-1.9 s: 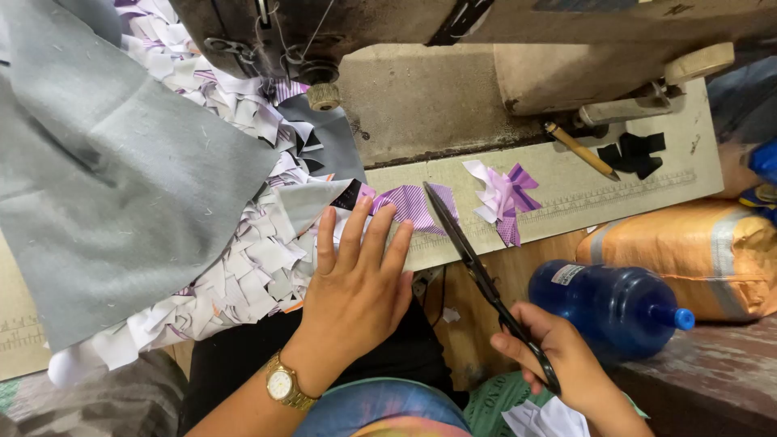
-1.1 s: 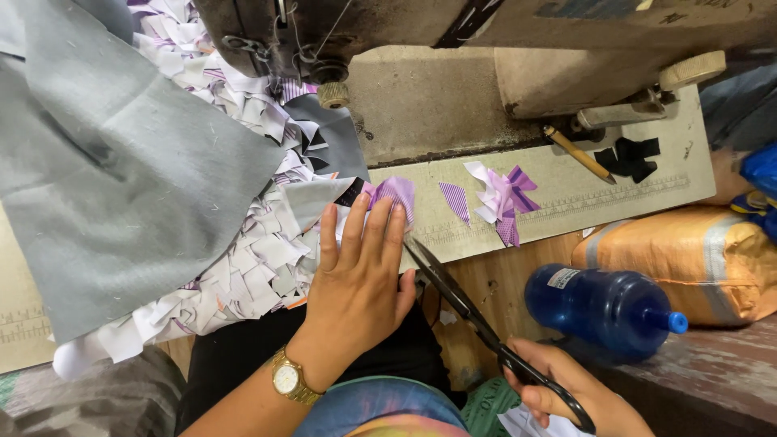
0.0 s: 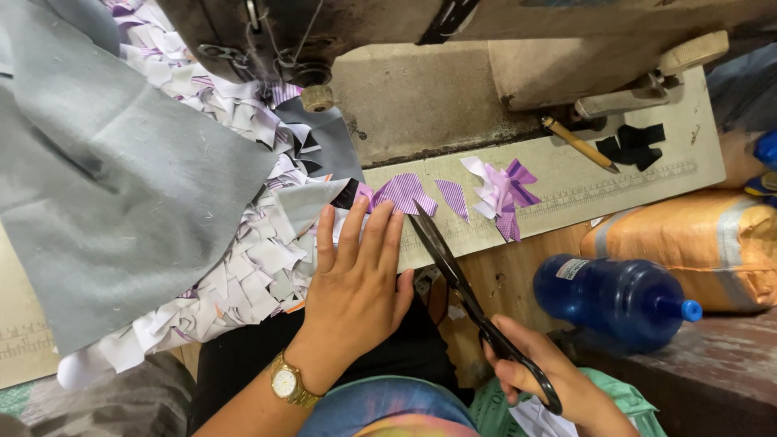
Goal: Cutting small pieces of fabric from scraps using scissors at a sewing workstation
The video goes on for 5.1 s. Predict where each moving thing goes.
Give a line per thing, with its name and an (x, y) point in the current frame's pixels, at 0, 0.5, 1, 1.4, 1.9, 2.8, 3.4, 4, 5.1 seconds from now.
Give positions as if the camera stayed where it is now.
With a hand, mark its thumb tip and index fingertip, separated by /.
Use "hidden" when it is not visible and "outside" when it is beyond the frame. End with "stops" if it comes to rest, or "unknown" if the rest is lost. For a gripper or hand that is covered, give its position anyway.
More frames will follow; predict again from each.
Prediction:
black scissors: (474, 306) (470, 291) (464, 279) (517, 248) (518, 289) (490, 300) (512, 306) (487, 319) (466, 302)
short purple, white and black fabric scrap: (356, 202) (357, 200) (358, 199) (366, 198) (386, 190) (397, 202) (401, 186) (403, 205) (406, 205)
left hand: (414, 273)/(400, 215) (412, 269)/(401, 214) (411, 270)/(400, 217) (412, 269)/(408, 216) (412, 275)/(403, 219) (400, 285)/(402, 241) (393, 259)/(397, 216) (379, 298)/(396, 265) (374, 310)/(403, 267)
right hand: (492, 362)/(488, 359) (477, 342)/(501, 345) (470, 328)/(493, 330) (517, 289)/(545, 299) (527, 341)/(533, 345) (507, 352)/(500, 355) (536, 366)/(529, 369) (521, 386)/(516, 379) (473, 355)/(491, 350)

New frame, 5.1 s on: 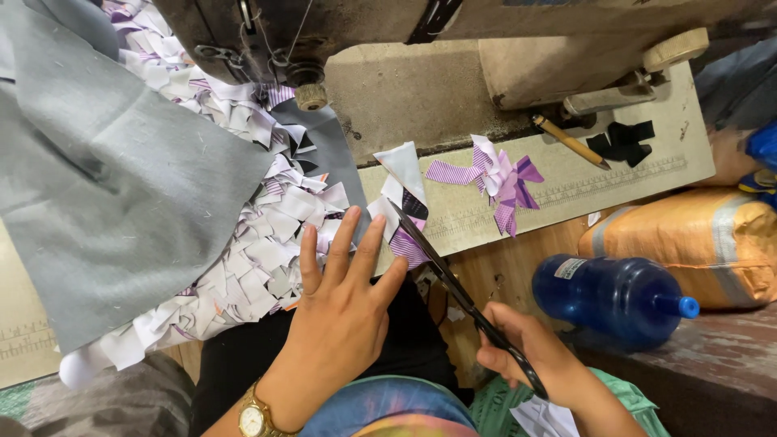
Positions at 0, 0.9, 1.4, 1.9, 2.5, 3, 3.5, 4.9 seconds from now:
black scissors: (464, 300) (445, 295) (459, 295) (466, 275) (473, 282) (479, 297) (474, 313) (457, 295)
short purple, white and black fabric scrap: (402, 204) (405, 205) (413, 183) (401, 207) (402, 220) (385, 220) stops
left hand: (372, 308)/(400, 264) (409, 274)/(395, 285) (433, 253)/(441, 232) (396, 269)/(403, 244) (394, 252)/(395, 243) (409, 288)/(406, 242) (382, 292)/(402, 244) (383, 300)/(404, 250)
right hand: (471, 352)/(490, 347) (457, 343)/(483, 343) (471, 346)/(488, 348) (475, 325)/(490, 335) (479, 326)/(489, 337) (492, 355)/(503, 356) (496, 378)/(493, 368) (462, 342)/(491, 346)

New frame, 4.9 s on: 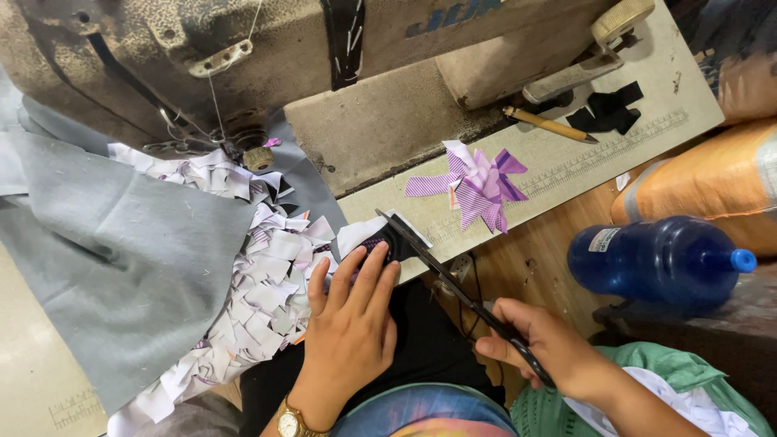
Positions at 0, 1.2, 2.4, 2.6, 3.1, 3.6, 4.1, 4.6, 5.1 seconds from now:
black scissors: (464, 297) (475, 306) (455, 293) (460, 290) (490, 304) (473, 309) (471, 307) (460, 299) (463, 282)
left hand: (385, 317)/(395, 267) (387, 311)/(386, 251) (389, 313)/(388, 254) (388, 312)/(386, 252) (383, 300)/(376, 245) (386, 306)/(384, 257) stops
right hand: (476, 343)/(506, 343) (505, 362)/(510, 360) (465, 340)/(487, 338) (474, 338)/(496, 338) (521, 357)/(512, 321) (488, 361)/(497, 358) (485, 359)/(511, 357) (471, 350)/(491, 346) (475, 331)/(499, 333)

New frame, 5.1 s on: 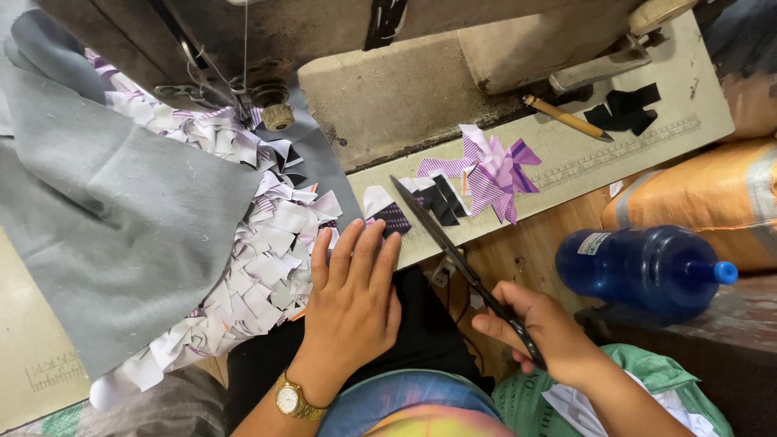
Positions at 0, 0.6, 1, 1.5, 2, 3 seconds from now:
black scissors: (466, 271) (481, 309) (462, 298) (464, 289) (466, 282) (564, 244)
left hand: (393, 292)/(397, 238) (390, 287)/(391, 235) (390, 288)/(392, 229) (392, 289)/(393, 235) (391, 291)/(392, 238) (473, 201)/(506, 172)
right hand: (475, 320)/(498, 324) (508, 362)/(512, 364) (466, 347)/(487, 346) (473, 345)/(493, 340) (473, 330)/(501, 323) (573, 285)/(567, 299)

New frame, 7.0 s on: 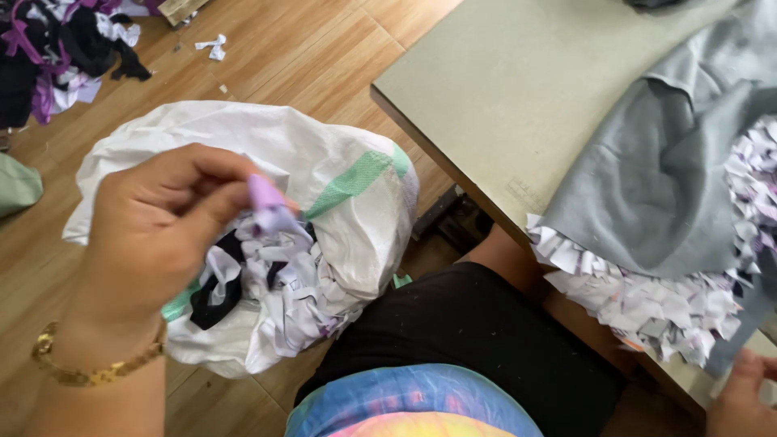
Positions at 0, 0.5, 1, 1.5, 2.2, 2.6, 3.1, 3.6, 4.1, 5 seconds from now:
long purple, white and black fabric strip: (272, 212) (734, 432) (724, 332) (712, 305) (727, 321) (640, 285) (645, 288) (644, 288) (643, 276) (654, 254)
left hand: (266, 196)/(275, 190) outside (750, 205)/(747, 199) (641, 189)/(626, 199) (690, 322)/(710, 318) (698, 383)/(741, 375) (686, 389)/(767, 385) (714, 399)/(709, 385) (723, 372)/(708, 369) (757, 311)/(776, 317)
right hand: (750, 353)/(755, 364) (607, 410)/(627, 371) outside outside outside outside outside outside outside outside

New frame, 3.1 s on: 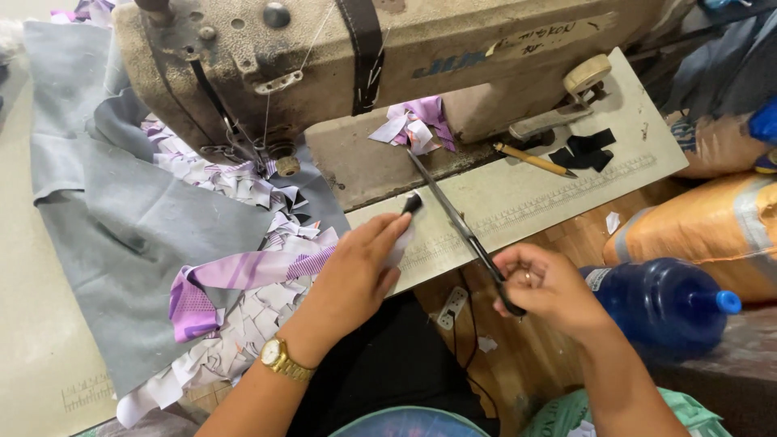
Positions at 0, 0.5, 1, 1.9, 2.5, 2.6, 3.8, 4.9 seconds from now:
black scissors: (470, 237) (509, 280) (516, 286) (538, 292) (533, 291) (522, 297) (514, 294) (496, 309)
long purple, white and black fabric strip: (291, 263) (294, 262) (283, 257) (236, 267) (302, 254) (298, 254) (298, 261) (304, 259)
left hand: (393, 272)/(407, 216) (405, 259)/(395, 256) (387, 241)/(385, 245) (323, 212)/(338, 197) (394, 275)/(403, 245) (391, 282)/(395, 257) (422, 301)/(400, 246) (397, 316)/(405, 259)
right hand: (503, 295)/(498, 269) (540, 328)/(545, 320) (544, 329)/(552, 321) (563, 336)/(571, 328) (556, 346)/(565, 335) (543, 352)/(551, 336) (531, 359)/(527, 355) (547, 369)/(522, 347)

